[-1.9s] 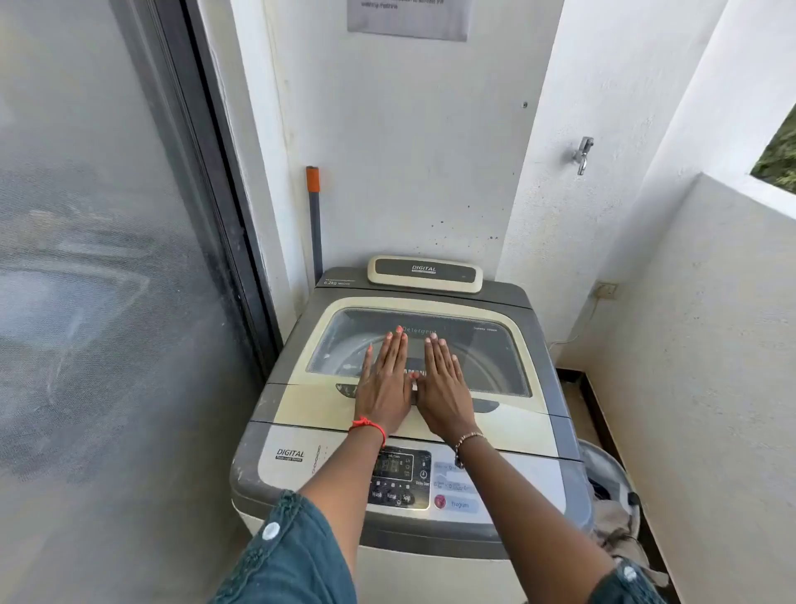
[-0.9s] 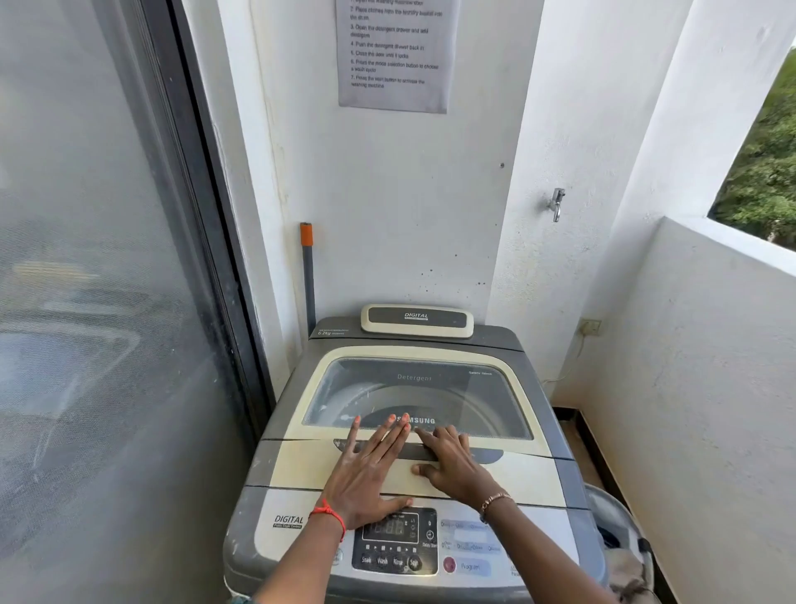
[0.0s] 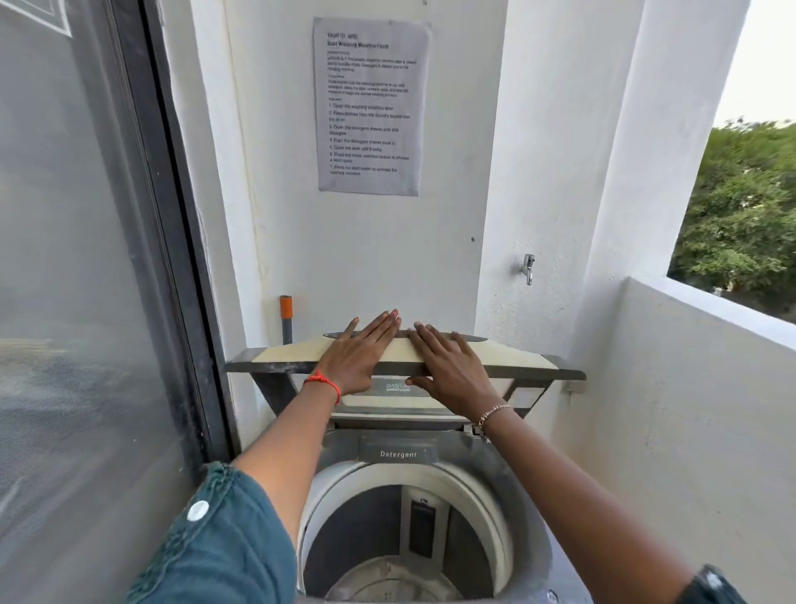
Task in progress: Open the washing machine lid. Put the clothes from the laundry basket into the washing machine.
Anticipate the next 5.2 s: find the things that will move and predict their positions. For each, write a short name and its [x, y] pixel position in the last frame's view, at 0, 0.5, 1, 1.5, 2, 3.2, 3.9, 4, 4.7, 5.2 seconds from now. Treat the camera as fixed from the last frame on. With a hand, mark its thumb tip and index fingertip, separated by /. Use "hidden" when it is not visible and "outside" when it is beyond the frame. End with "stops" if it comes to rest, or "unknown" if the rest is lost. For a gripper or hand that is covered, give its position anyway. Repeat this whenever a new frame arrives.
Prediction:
washing machine lid: [404, 371] [402, 349] stops
left hand: [367, 357]/[400, 311] [369, 312]/[390, 285] [366, 341]/[371, 283] [346, 299]/[376, 265] [360, 301]/[370, 258] [556, 470]/[554, 416] [655, 603]/[654, 538] outside/[637, 568] outside outside/[607, 592]
right hand: [405, 374]/[410, 322] [407, 317]/[410, 297] [409, 300]/[412, 270] [418, 284]/[416, 286] [405, 299]/[414, 262] [635, 521]/[649, 472] outside/[691, 568] outside/[677, 580] outside outside

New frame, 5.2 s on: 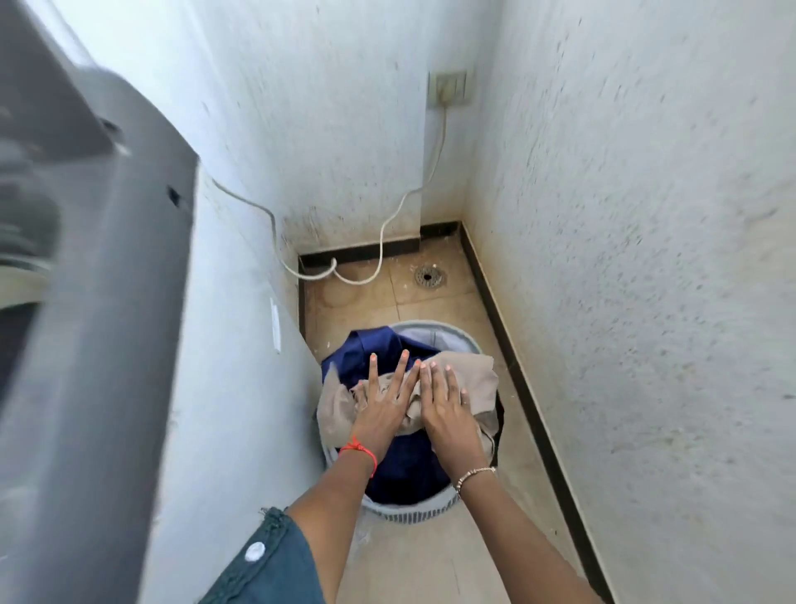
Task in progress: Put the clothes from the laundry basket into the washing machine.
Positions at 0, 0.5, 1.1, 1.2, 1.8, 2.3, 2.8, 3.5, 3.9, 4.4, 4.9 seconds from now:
beige garment: [410, 392] [240, 170] outside outside [1, 466] [1, 466] [1, 466] hidden hidden hidden hidden
royal blue satin garment: [386, 355] [386, 355] [386, 355] [386, 355] [386, 355] [386, 355] [386, 355] [386, 355] [386, 355] [402, 393] [402, 385]
left hand: [396, 410]/[410, 363] outside unknown
right hand: [441, 436]/[435, 381] [262, 263]/[192, 38] unknown

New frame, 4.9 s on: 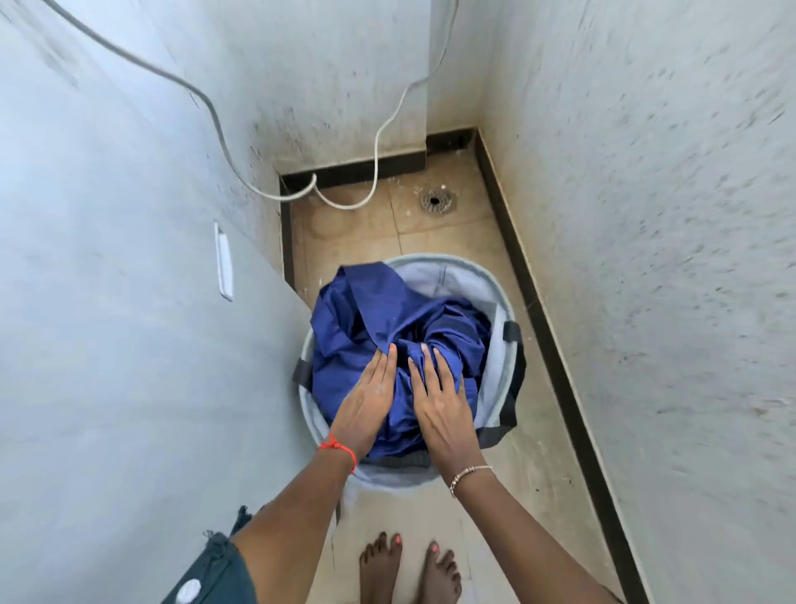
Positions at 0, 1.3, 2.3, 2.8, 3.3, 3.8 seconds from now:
royal blue satin garment: [398, 349] hidden outside stops

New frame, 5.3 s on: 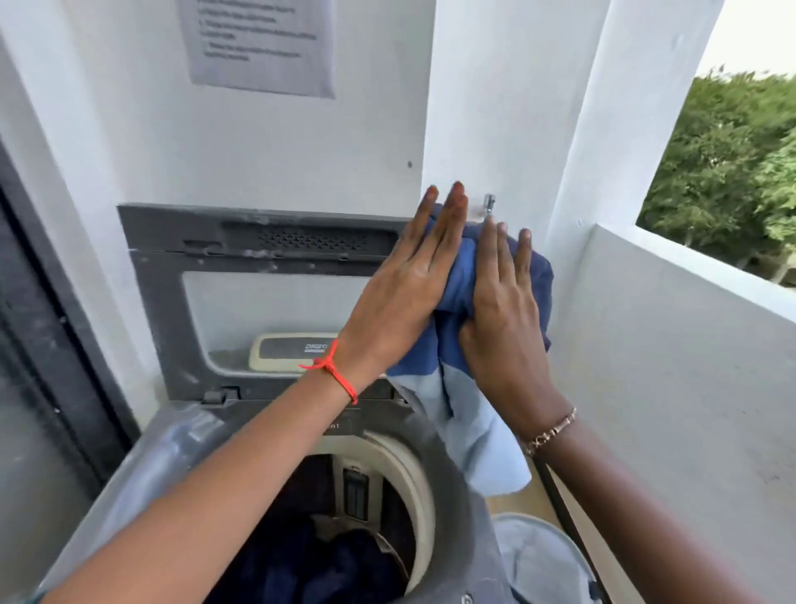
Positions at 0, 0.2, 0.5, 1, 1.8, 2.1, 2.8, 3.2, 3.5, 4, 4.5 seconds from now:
blue color-block sweater: hidden [367, 366] [317, 472] [316, 566] [287, 585] stops
light grey garment: outside outside outside outside outside outside outside outside outside [543, 582] [580, 529]

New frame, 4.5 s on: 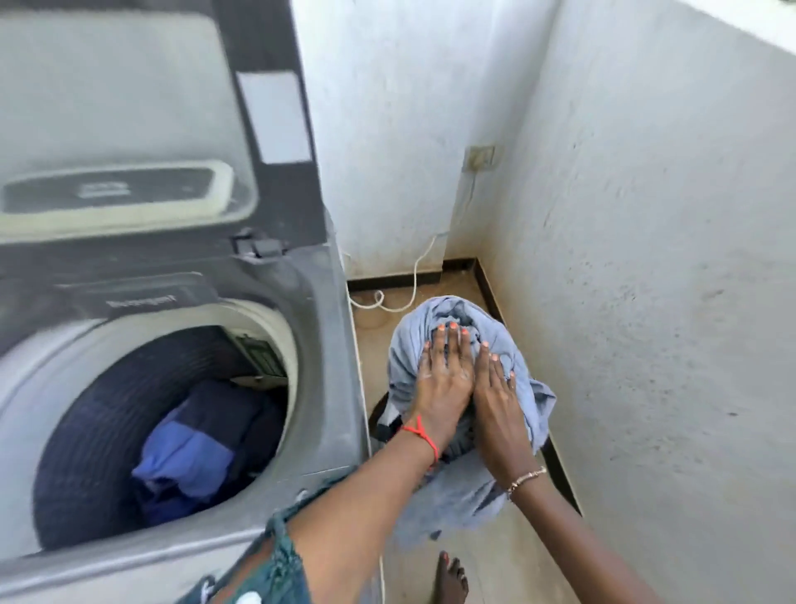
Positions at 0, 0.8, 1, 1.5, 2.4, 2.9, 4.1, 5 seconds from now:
light grey garment: [460, 399] outside [108, 422] [177, 423] stops
dark brown satin garment: [431, 405] [431, 405] [431, 405] [431, 405] [431, 405] [431, 405] [428, 448] [461, 435]
left hand: [465, 375]/[463, 346] outside [63, 391]/[79, 376] [137, 418]/[156, 418] [350, 294]/[347, 202] [437, 386]/[469, 345] [418, 434]/[443, 428] [451, 429]/[462, 395]
right hand: [479, 396]/[483, 351] outside [79, 391]/[96, 348] [179, 391]/[165, 359] [362, 288]/[402, 223] [468, 405]/[499, 376] [455, 462]/[449, 433] [476, 466]/[485, 401]

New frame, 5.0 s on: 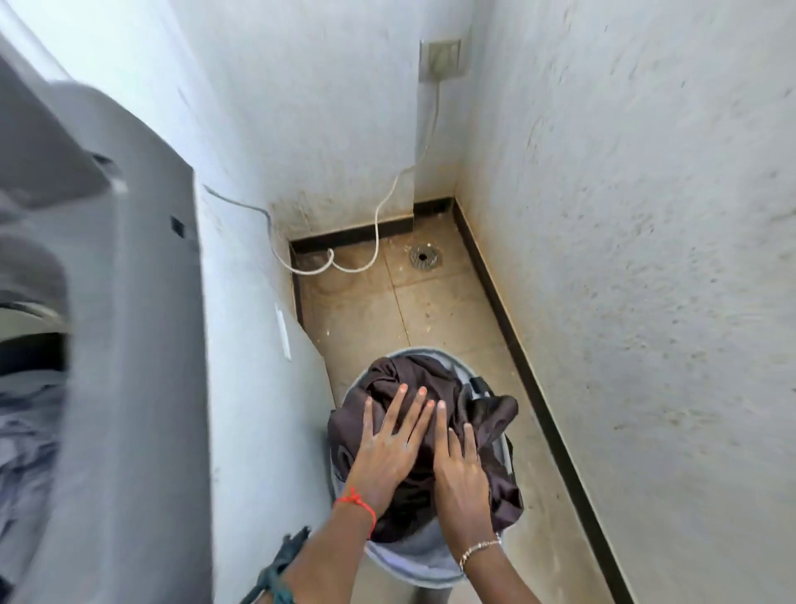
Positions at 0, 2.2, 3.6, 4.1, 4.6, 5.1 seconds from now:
dark brown satin garment: [420, 442] hidden outside outside outside outside

